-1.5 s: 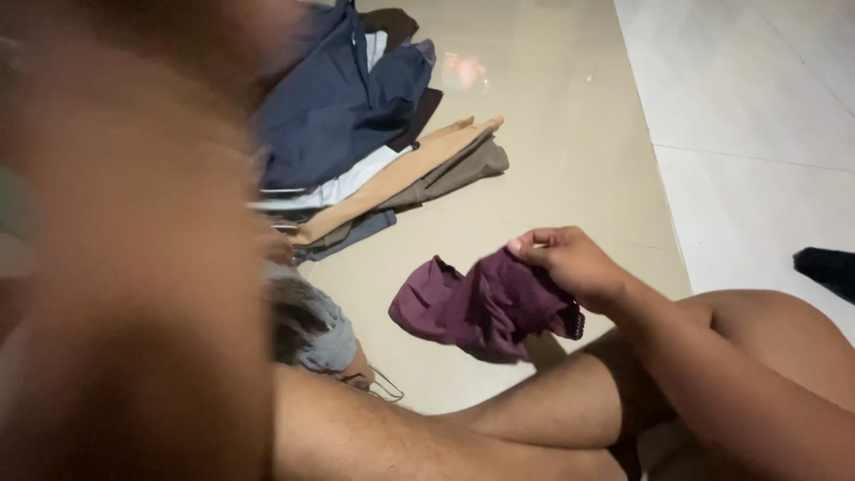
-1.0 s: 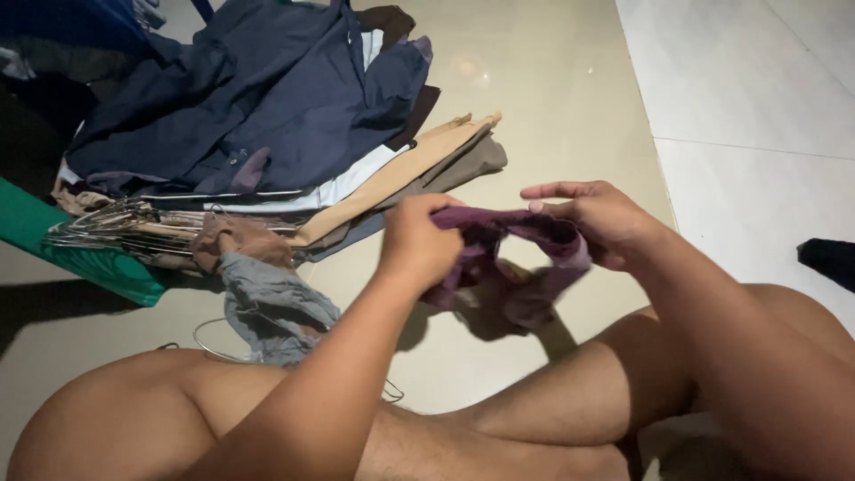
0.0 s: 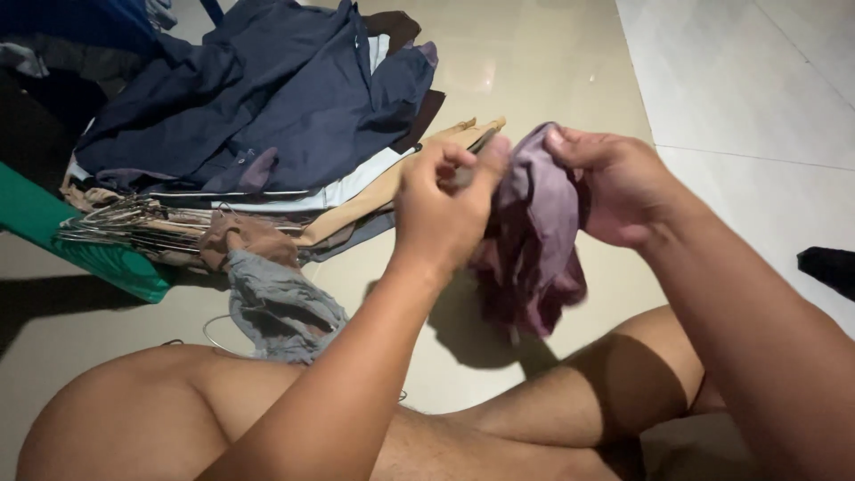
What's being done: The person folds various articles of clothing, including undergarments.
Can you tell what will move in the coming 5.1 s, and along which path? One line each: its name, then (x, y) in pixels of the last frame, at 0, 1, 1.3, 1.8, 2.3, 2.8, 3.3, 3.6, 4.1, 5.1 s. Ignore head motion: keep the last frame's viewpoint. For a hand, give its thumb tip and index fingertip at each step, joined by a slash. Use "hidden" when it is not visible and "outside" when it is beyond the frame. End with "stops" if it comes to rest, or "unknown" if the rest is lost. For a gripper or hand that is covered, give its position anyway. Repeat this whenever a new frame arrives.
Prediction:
purple panties: (532, 234) (513, 247) (470, 247) (480, 270) (483, 241) (481, 171) (485, 256) (477, 253) (476, 266) (472, 267)
left hand: (520, 172)/(487, 172) (377, 188)/(377, 179) (400, 176)/(407, 165) (419, 193)/(429, 185) (383, 221)/(398, 198) (375, 124)/(382, 116) (423, 308)/(429, 301) (423, 309)/(431, 309) (401, 294)/(404, 291) (398, 299)/(397, 290)
right hand: (545, 139)/(528, 155) (619, 153)/(598, 154) (518, 251)/(566, 221) (556, 220)/(554, 209) (637, 142)/(617, 156) (641, 98)/(627, 101) (581, 289)/(575, 284) (558, 306)/(554, 289) (569, 282)/(567, 280) (550, 285)/(540, 277)

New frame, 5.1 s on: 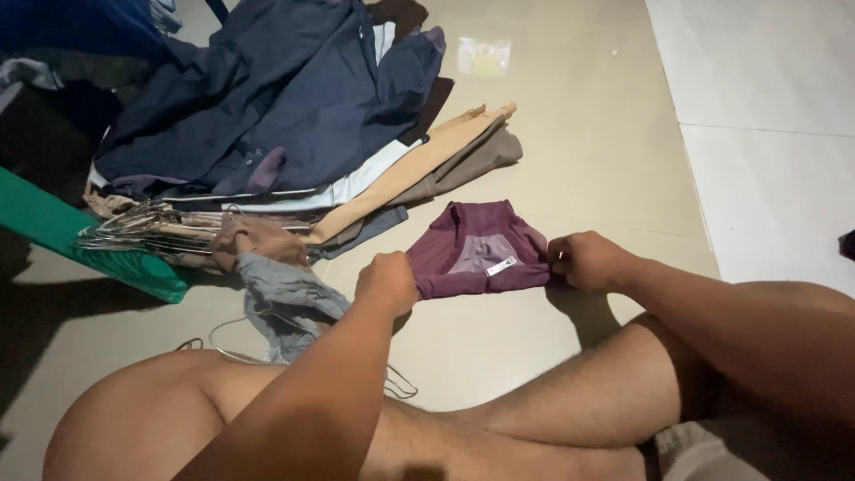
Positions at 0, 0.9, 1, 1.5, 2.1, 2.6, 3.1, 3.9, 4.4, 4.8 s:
purple panties: (478, 253) (476, 257) (482, 263) (481, 264) (482, 274) (484, 276) (491, 280) (500, 289) (480, 286) (512, 293)
left hand: (403, 287)/(402, 278) (430, 292)/(437, 284) (427, 293)/(433, 279) (443, 301)/(444, 296) (433, 286)/(436, 277) (453, 294)/(464, 276) (444, 250)/(450, 251) (477, 291)/(479, 279) (482, 243)/(480, 235) (487, 296)/(507, 276)
right hand: (560, 269)/(549, 261) (539, 281)/(526, 275) (548, 284)/(532, 275) (531, 301)/(517, 277) (533, 276)/(524, 269) (537, 288)/(525, 276) (535, 262)/(528, 270) (510, 277)/(494, 250) (502, 286)/(486, 278) (505, 260)/(505, 248)

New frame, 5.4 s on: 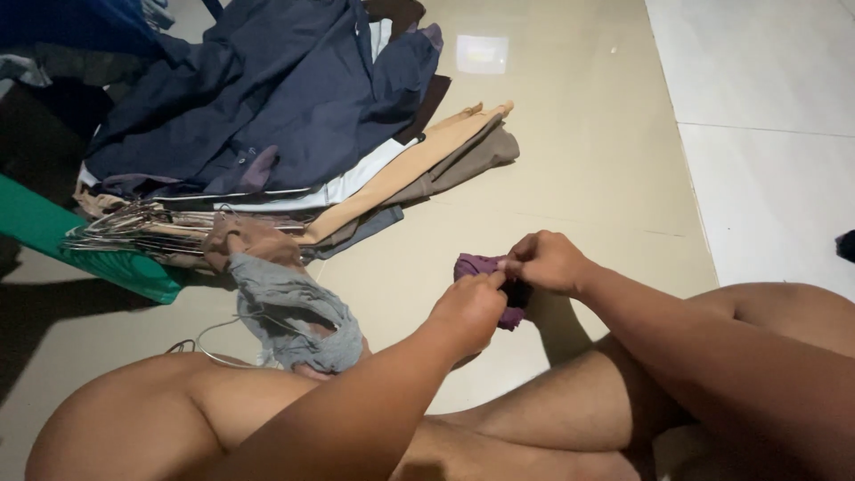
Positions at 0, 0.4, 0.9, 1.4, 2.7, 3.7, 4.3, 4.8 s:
purple panties: (494, 286) (499, 283) (502, 288) (498, 299) (490, 310) (497, 296) (486, 292) (496, 288)
left hand: (485, 317)/(494, 307) (491, 302)/(498, 287) (484, 282)/(491, 273) (483, 311)/(475, 286) (477, 318)/(470, 300) (485, 304)/(479, 291) (474, 292)/(469, 284) (482, 314)/(479, 280)
right hand: (506, 269)/(510, 265) (516, 286)/(510, 271) (510, 291)/(502, 272) (500, 298)/(498, 293) (504, 314)/(501, 303) (513, 294)/(499, 285) (498, 308)/(491, 287) (508, 289)/(508, 274)

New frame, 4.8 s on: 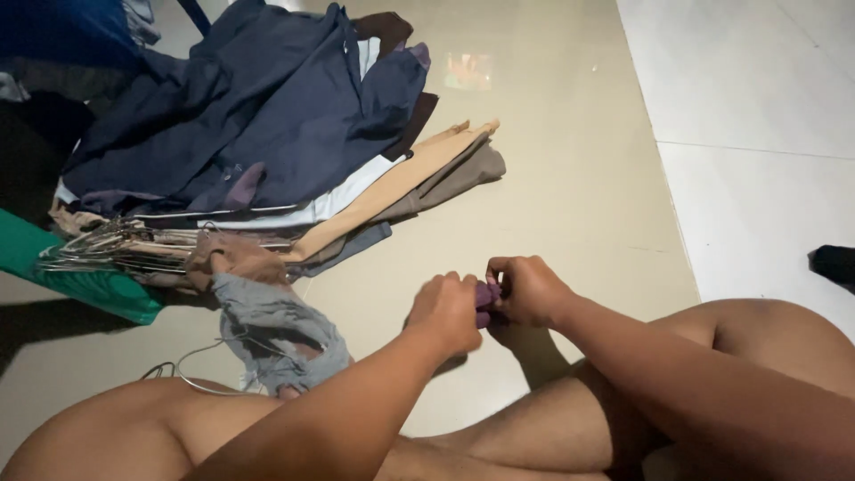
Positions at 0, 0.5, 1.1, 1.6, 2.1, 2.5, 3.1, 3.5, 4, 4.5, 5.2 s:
purple panties: (485, 302) (476, 316) (491, 304) (491, 311) (484, 305) (490, 292) (479, 303) (476, 302) (473, 285) (555, 228) outside
left hand: (471, 329)/(468, 294) (461, 317)/(451, 296) (469, 335)/(478, 302) (484, 328)/(473, 311) (470, 318)/(472, 295) (467, 314)/(477, 290) (474, 317)/(469, 305) (455, 328)/(459, 300) (451, 296)/(451, 286) (523, 221)/(519, 215) outside
right hand: (497, 302)/(497, 287) (484, 326)/(472, 303) (492, 307)/(487, 295) (507, 319)/(500, 309) (499, 319)/(503, 303) (501, 304)/(498, 289) (495, 304)/(486, 290) (493, 303)/(497, 292) (492, 289)/(486, 275) (572, 220)/(568, 214) outside

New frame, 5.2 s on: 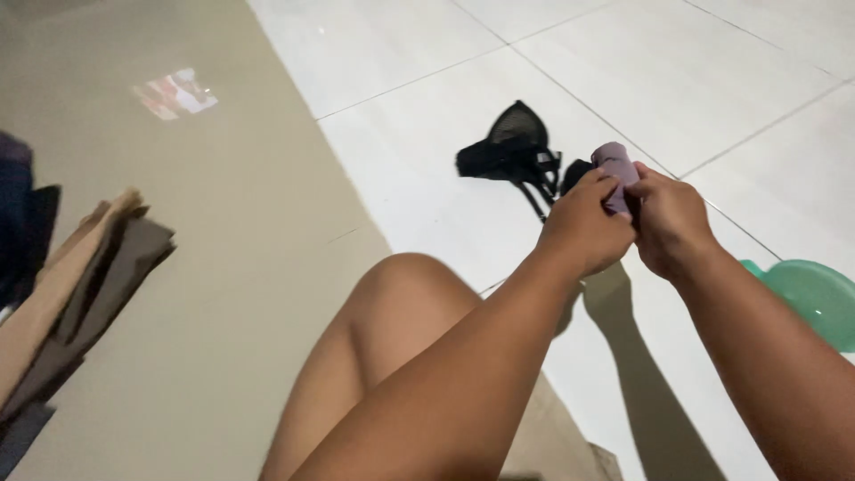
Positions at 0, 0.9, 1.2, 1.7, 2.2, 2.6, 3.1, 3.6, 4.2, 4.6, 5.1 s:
purple panties: (616, 174) (632, 175) (640, 172) (620, 177) (620, 177) (620, 177) hidden hidden hidden hidden hidden
grey underwear: outside outside outside outside outside outside outside outside (54, 479) (146, 272) (53, 451)
wire clothes hanger: hidden hidden hidden hidden hidden hidden outside outside outside (53, 237) outside
left hand: (620, 212)/(615, 176) (571, 232)/(576, 228) (571, 235)/(577, 235) (568, 232)/(572, 231) (565, 236)/(571, 237) (414, 222)/(428, 206) outside outside outside outside (7, 461)/outside
right hand: (634, 182)/(628, 162) (575, 206)/(622, 157) (594, 193)/(633, 158) (628, 205)/(700, 172) (673, 221)/(656, 214) (577, 212)/(577, 200) outside outside (134, 300)/(172, 313) (235, 156)/(235, 187) outside/(51, 348)

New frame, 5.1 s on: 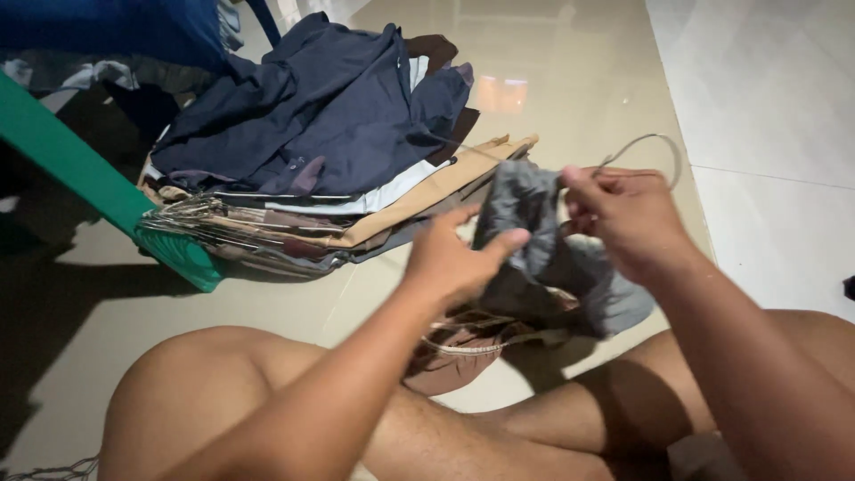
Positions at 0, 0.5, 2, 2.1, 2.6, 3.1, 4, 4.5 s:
grey underwear: (554, 247) (499, 248) (428, 389) (428, 389) hidden hidden hidden hidden
wire clothes hanger: (541, 207) (578, 231) (237, 296) (111, 327) outside outside outside outside
left hand: (514, 238)/(485, 220) (408, 215)/(409, 221) (248, 144)/(271, 161) (116, 150)/(154, 174) outside outside outside (77, 465)/(69, 471)
right hand: (572, 171)/(568, 197) (628, 192)/(615, 212) (270, 198)/(266, 197) (200, 228)/(191, 189) outside (127, 347)/(140, 352) (167, 401)/(138, 400) (156, 273)/(148, 266)

